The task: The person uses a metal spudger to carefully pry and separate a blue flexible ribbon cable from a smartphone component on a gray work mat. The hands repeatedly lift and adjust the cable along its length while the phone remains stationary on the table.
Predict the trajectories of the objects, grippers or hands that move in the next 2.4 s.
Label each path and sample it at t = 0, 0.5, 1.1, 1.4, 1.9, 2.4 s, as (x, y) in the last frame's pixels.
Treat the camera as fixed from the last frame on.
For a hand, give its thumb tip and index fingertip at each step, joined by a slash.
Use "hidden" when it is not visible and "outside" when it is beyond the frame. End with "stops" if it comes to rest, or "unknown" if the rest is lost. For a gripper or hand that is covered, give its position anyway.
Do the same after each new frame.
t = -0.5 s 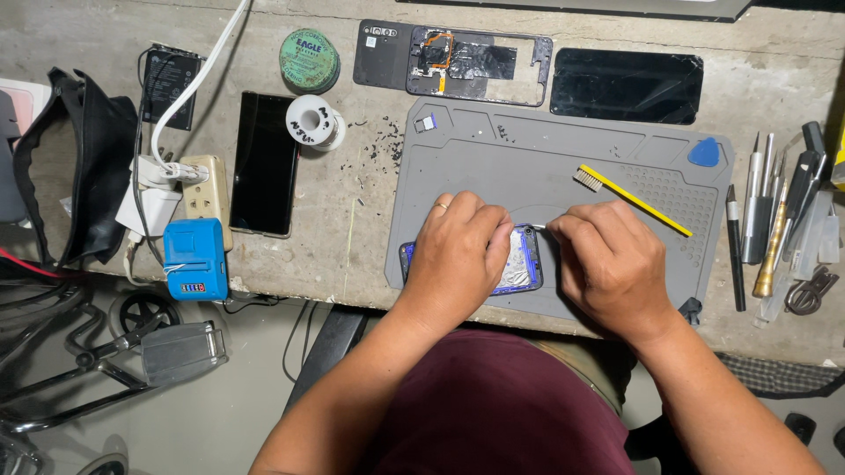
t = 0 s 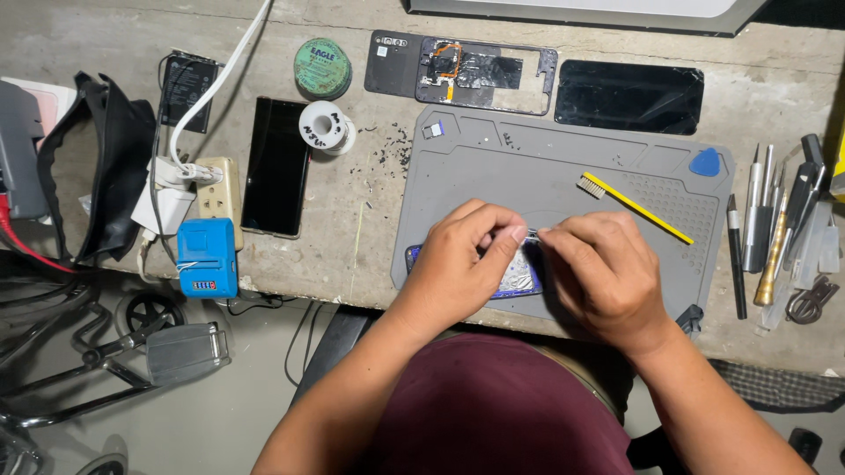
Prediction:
metal spudger: (536, 234) (529, 233) (540, 233) (554, 231) (543, 233) (543, 233)
left hand: (514, 230)/(521, 228) (483, 222)/(487, 231) (490, 238)/(498, 231) (498, 305)/(502, 249) (503, 312)/(503, 255) (512, 303)/(503, 262)
right hand: (547, 232)/(543, 239) (541, 233)/(537, 238) (553, 235)/(549, 232) (573, 235)/(563, 229) (567, 231)/(556, 239) (565, 234)/(556, 241)

